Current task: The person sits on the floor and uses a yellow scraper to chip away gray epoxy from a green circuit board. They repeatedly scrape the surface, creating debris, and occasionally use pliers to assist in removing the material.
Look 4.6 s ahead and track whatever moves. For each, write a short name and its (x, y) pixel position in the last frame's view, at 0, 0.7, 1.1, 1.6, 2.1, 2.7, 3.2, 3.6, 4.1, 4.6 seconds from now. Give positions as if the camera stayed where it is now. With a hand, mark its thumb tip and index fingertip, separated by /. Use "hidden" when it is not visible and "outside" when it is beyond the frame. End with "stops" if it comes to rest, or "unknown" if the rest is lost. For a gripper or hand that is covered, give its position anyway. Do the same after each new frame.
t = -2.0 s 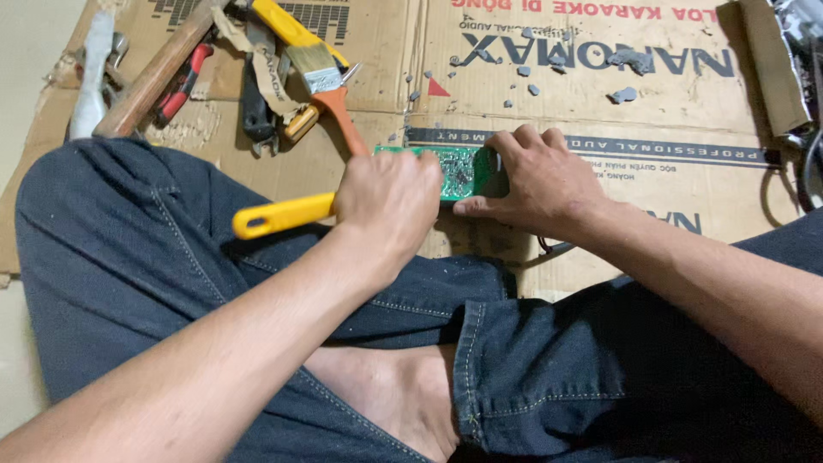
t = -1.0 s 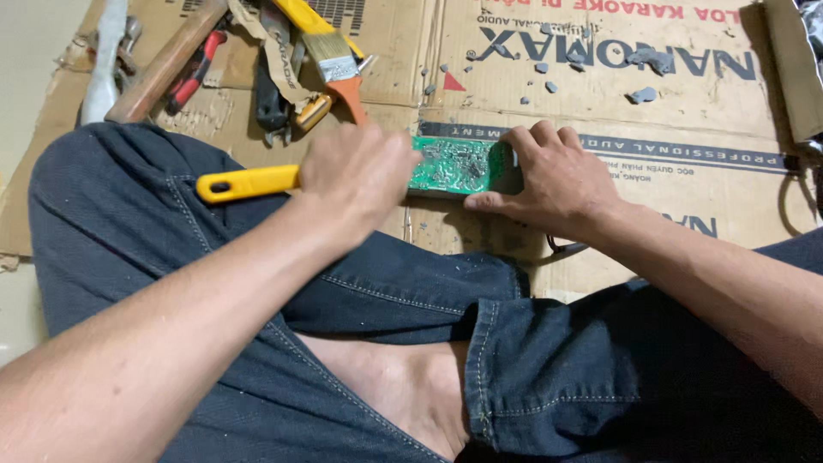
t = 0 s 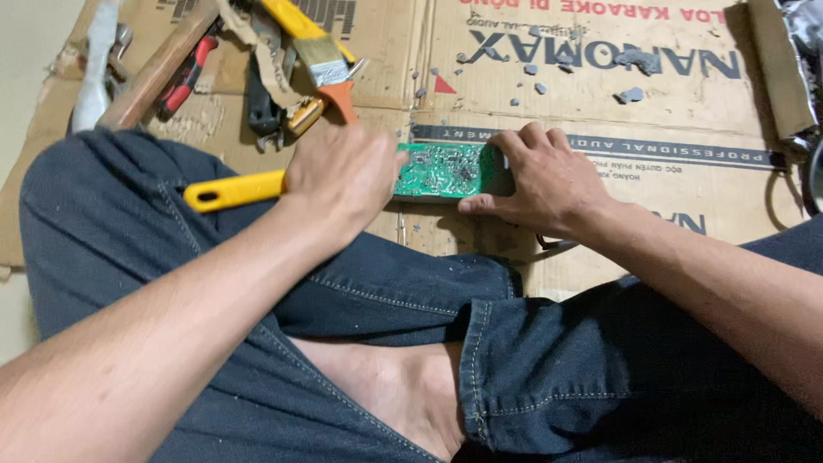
yellow-handled scraper knife: (262, 186) (271, 152) (268, 163) (265, 192) (273, 202) (263, 197) (282, 197) (287, 198) (278, 154) (310, 137)
left hand: (393, 164)/(373, 174) (388, 149)/(376, 164) (376, 165)/(373, 177) (387, 168)/(382, 176) (391, 163)/(382, 167) (393, 162)/(374, 171) (394, 178)/(391, 183) (404, 185)/(396, 186) (404, 155)/(386, 163) (405, 143)/(408, 158)
right hand: (455, 201)/(493, 145) (456, 202)/(494, 144) (457, 202)/(495, 144) (459, 202)/(495, 144) (459, 203)/(494, 142) (487, 163)/(513, 138) (485, 204)/(532, 135) (473, 206)/(521, 137) stops

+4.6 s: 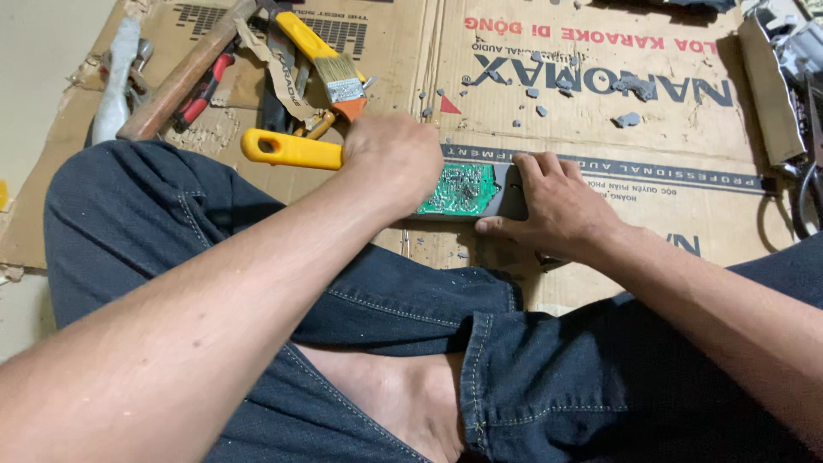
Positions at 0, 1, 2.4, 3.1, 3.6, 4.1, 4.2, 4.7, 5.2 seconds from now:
yellow-handled scraper knife: (319, 154) (311, 236) (366, 217) (425, 132) (432, 118) (447, 142) (373, 236) (303, 219) (453, 133)
green circuit board in gray epoxy: (468, 189) (469, 190) (498, 189) (482, 156) stops
left hand: (410, 162)/(413, 177) (408, 212)/(409, 220) (469, 169)/(462, 185) (414, 139)/(405, 154) (423, 136)/(418, 153) (448, 151)/(437, 169) (453, 145)/(447, 168) (437, 146)/(422, 158) (448, 154)/(433, 166)
right hand: (473, 226)/(517, 159) (478, 226)/(521, 164) (479, 237)/(523, 174) (496, 198)/(535, 176) stops

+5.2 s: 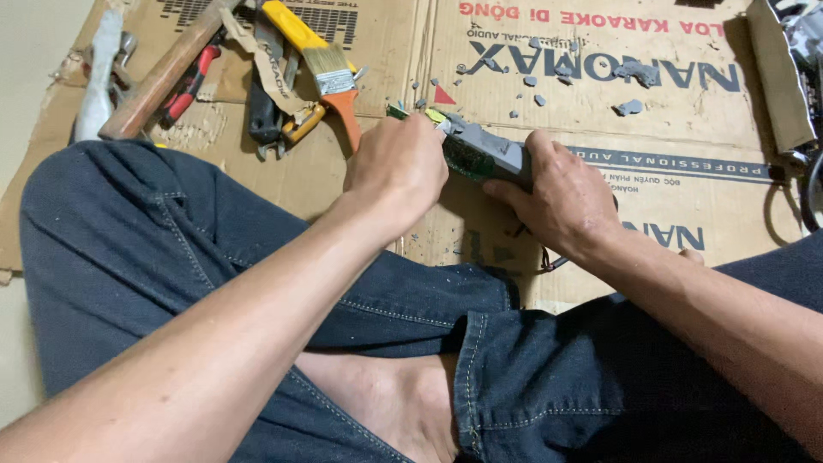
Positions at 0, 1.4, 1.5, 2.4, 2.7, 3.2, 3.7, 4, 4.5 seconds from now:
yellow-handled scraper knife: (444, 129) (441, 142) (367, 230) (329, 228) (419, 130) (299, 185) (292, 199) (287, 207) (271, 228)
left hand: (439, 151)/(424, 163) (439, 147)/(439, 169) (425, 126)/(435, 153) (409, 147)/(410, 179) (415, 147)/(403, 166) (408, 135)/(403, 152) (408, 146)/(398, 160) (392, 146)/(398, 158) (393, 154)/(397, 169)
right hand: (490, 190)/(531, 166) (491, 194)/(528, 175) (489, 194)/(528, 172) (492, 195)/(531, 178) (491, 195)/(531, 178) (491, 199)/(523, 181) stops

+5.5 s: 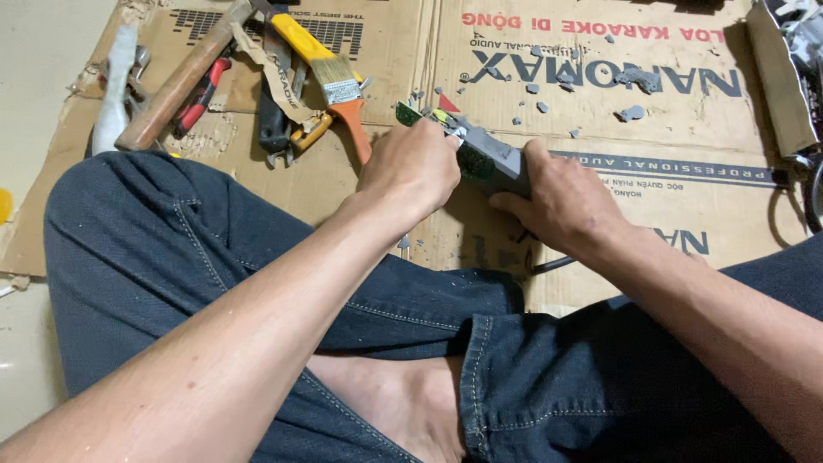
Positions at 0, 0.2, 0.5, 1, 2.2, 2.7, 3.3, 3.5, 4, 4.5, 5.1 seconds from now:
yellow-handled scraper knife: (458, 135) (456, 134) (452, 132) (453, 158) (349, 261) (358, 256) (343, 241) (354, 247) (336, 267) (352, 237) (435, 117)
left hand: (460, 150)/(447, 169) (517, 171)/(495, 186) (450, 150)/(442, 168) (468, 186)/(452, 169) (461, 173)/(466, 199) (467, 181)/(454, 174) (461, 163)/(463, 198) (464, 168)/(454, 191) (466, 168)/(461, 202) (465, 174)/(445, 181) (435, 117)/(424, 161)
right hand: (497, 200)/(530, 177) (515, 189)/(539, 178) (495, 204)/(535, 181) (498, 206)/(536, 183) (502, 201)/(538, 184) (503, 199)/(535, 183) (504, 201)/(536, 184) (503, 202)/(536, 182) (500, 205)/(535, 187) (499, 202)/(536, 187) (495, 200)/(536, 187)

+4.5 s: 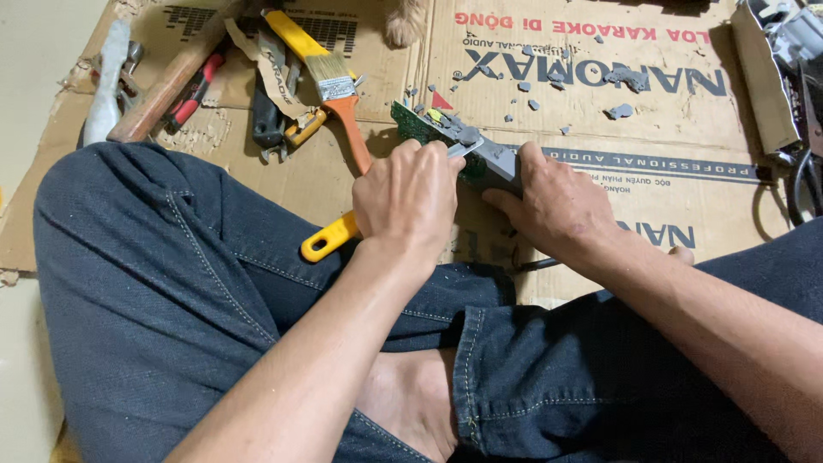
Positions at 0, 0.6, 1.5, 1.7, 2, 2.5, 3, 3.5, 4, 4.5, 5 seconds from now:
yellow-handled scraper knife: (345, 229) (427, 109) (312, 215) (320, 210) (301, 219) (326, 213) (289, 223) (426, 160) (428, 109) (430, 66) (301, 198)
green circuit board in gray epoxy: (471, 147) (468, 155) (470, 152) (472, 151) (472, 152) (473, 155) (468, 158) (462, 169) (508, 138) (461, 170) (463, 175)
left hand: (458, 166)/(438, 174) (427, 110)/(416, 153) (442, 150)/(429, 192) (444, 143)/(425, 185) (451, 155)/(435, 188) (440, 151)/(418, 153) (438, 156)/(427, 177) (413, 168)/(430, 182) (468, 118)/(473, 130) (414, 80)/(422, 113) (426, 144)/(403, 162)
right hand: (491, 195)/(527, 180) (487, 193)/(528, 180) (492, 194)/(524, 181) (491, 195)/(525, 182) (491, 198)/(521, 179) (490, 200)/(519, 183) (488, 197)/(518, 181) (471, 199)/(493, 179) (510, 197)/(553, 136) (469, 223)/(501, 155) (463, 220)/(499, 163)

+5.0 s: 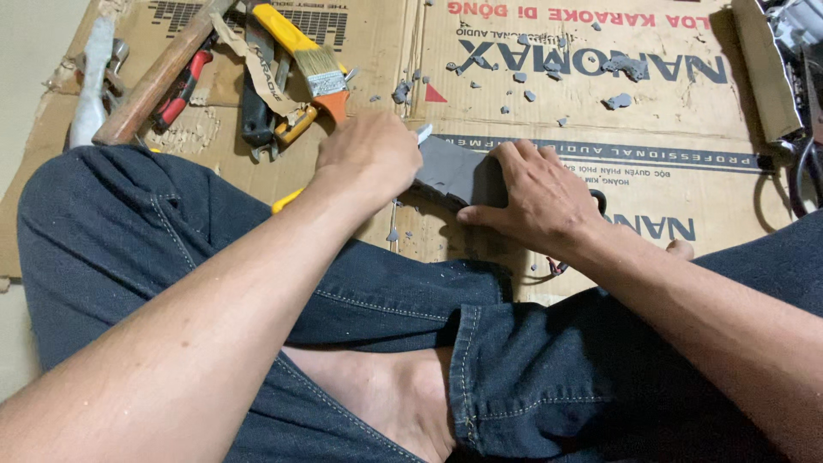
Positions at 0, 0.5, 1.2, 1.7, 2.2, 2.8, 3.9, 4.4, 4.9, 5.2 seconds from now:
yellow-handled scraper knife: (293, 198) (380, 225) (305, 213) (425, 147) (446, 136) (436, 144) (301, 205) (424, 143) (273, 189) (287, 202)
green circuit board in gray epoxy: (458, 172) (471, 178) (467, 179) (468, 178) (475, 182) (473, 178) stops
left hand: (419, 141)/(397, 160) (453, 153)/(446, 174) (420, 143)/(400, 167) (426, 148)/(408, 166) (444, 148)/(417, 171) (437, 157)/(419, 178) (419, 141)/(399, 165) (419, 145)/(398, 171) (415, 130)/(392, 164) (416, 149)/(393, 177)
right hand: (459, 218)/(495, 159) (461, 217)/(502, 161) (460, 218)/(529, 182) stops

